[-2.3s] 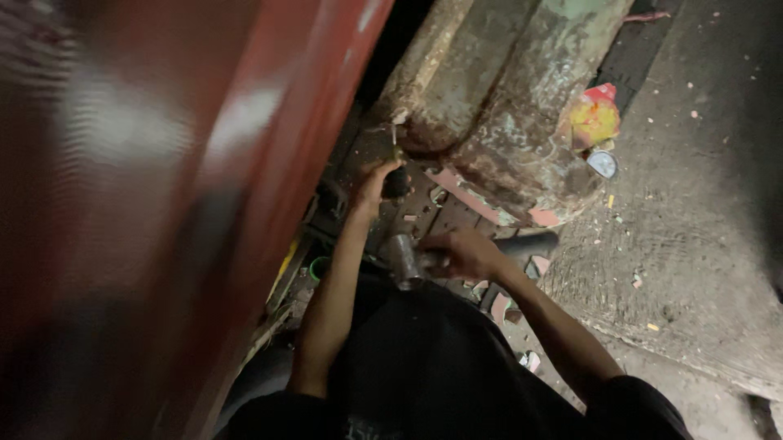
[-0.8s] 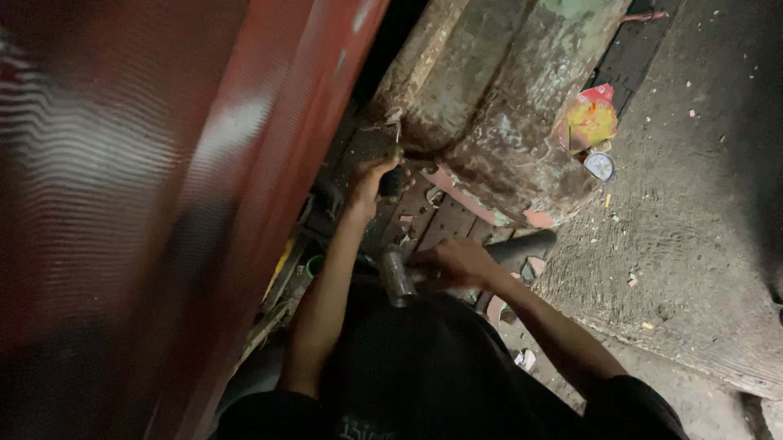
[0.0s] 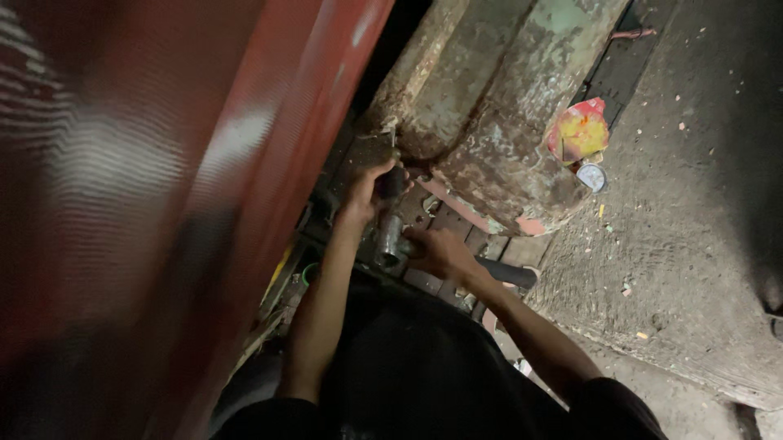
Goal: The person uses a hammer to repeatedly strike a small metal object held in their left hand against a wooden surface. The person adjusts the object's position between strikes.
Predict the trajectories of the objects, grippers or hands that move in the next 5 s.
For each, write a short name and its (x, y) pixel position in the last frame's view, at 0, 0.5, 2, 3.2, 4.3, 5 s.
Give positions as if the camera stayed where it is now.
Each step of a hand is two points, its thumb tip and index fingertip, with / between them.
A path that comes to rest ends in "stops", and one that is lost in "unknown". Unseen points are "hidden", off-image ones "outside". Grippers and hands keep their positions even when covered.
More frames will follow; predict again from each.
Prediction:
hammer with cylindrical metal head and dark handle: (393, 243) (409, 232) (410, 244) (419, 241) (416, 237) (403, 258)
left hand: (393, 157)/(403, 166) (392, 155)/(401, 164) (388, 158)/(399, 166) (380, 152)/(384, 158) (382, 143)/(387, 160) (387, 143)/(387, 163)
right hand: (410, 259)/(403, 234) (421, 252)/(412, 227) (432, 268)/(421, 239) (438, 264)/(429, 237) (417, 261)/(417, 235) (429, 271)/(418, 245)

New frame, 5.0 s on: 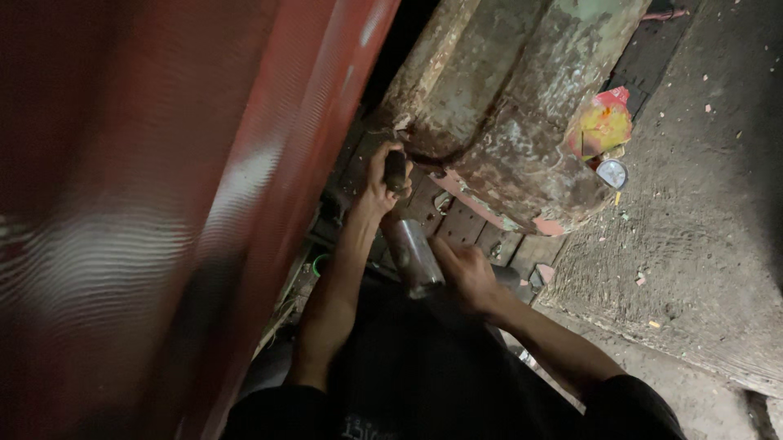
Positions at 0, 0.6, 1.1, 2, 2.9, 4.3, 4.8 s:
hammer with cylindrical metal head and dark handle: (415, 258) (420, 242) (419, 240) (424, 227) (412, 259) (426, 239) (420, 227)
left hand: (398, 138)/(398, 159) (386, 134)/(386, 153) (393, 146)/(395, 160) (391, 147)/(393, 150) (395, 145)/(398, 156) (414, 156)/(411, 168) (409, 151)/(408, 152)
right hand: (441, 271)/(430, 246) (435, 264)/(432, 223) (426, 261)/(432, 231) (435, 259)/(433, 213) (422, 259)/(415, 233) (429, 253)/(431, 229) (442, 244)/(433, 224)

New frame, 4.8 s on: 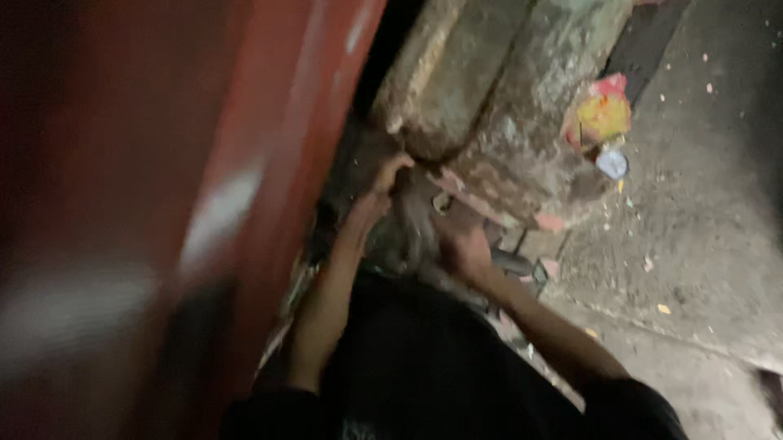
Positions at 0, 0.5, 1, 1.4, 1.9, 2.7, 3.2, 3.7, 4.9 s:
hammer with cylindrical metal head and dark handle: (418, 229) (426, 243) (431, 246) (425, 247) (426, 265) (432, 246) (426, 252) (423, 279) (421, 283)
left hand: (404, 153)/(402, 154) (414, 154)/(420, 158) (412, 157)/(413, 164) (415, 159)/(415, 166) (419, 155)/(419, 162) (417, 146)/(421, 153) (410, 152)/(413, 157) (408, 148)/(413, 156) (403, 146)/(406, 157)
right hand: (442, 245)/(432, 225) (424, 257)/(433, 241) (432, 261)/(441, 245) (428, 259)/(438, 246) (445, 277)/(437, 257) (438, 259)/(440, 238) (431, 270)/(435, 251) (430, 263)/(419, 239) (435, 287)/(431, 269)

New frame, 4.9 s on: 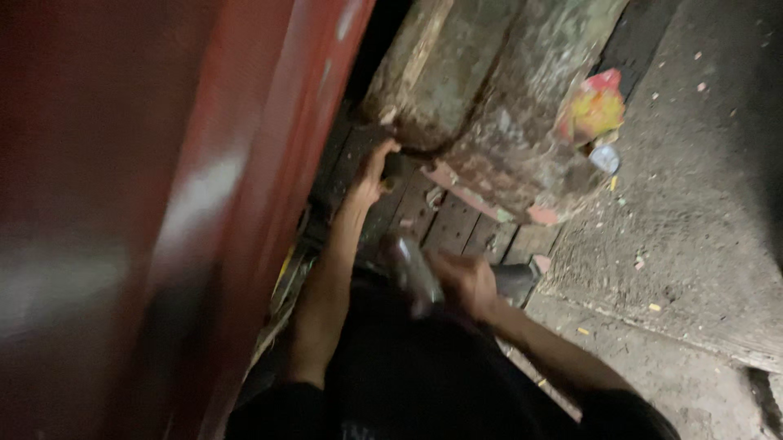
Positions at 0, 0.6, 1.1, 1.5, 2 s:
hammer with cylindrical metal head and dark handle: (415, 274) (418, 256) (415, 241) (418, 243) (431, 245)
left hand: (398, 139)/(401, 151) (412, 154)/(407, 162) (404, 142)/(404, 152) (401, 154)/(403, 157) (409, 152)/(409, 157)
right hand: (428, 278)/(424, 260) (422, 265)/(432, 258) (428, 247)/(425, 240) (423, 260)/(429, 237) (435, 260)/(441, 247)

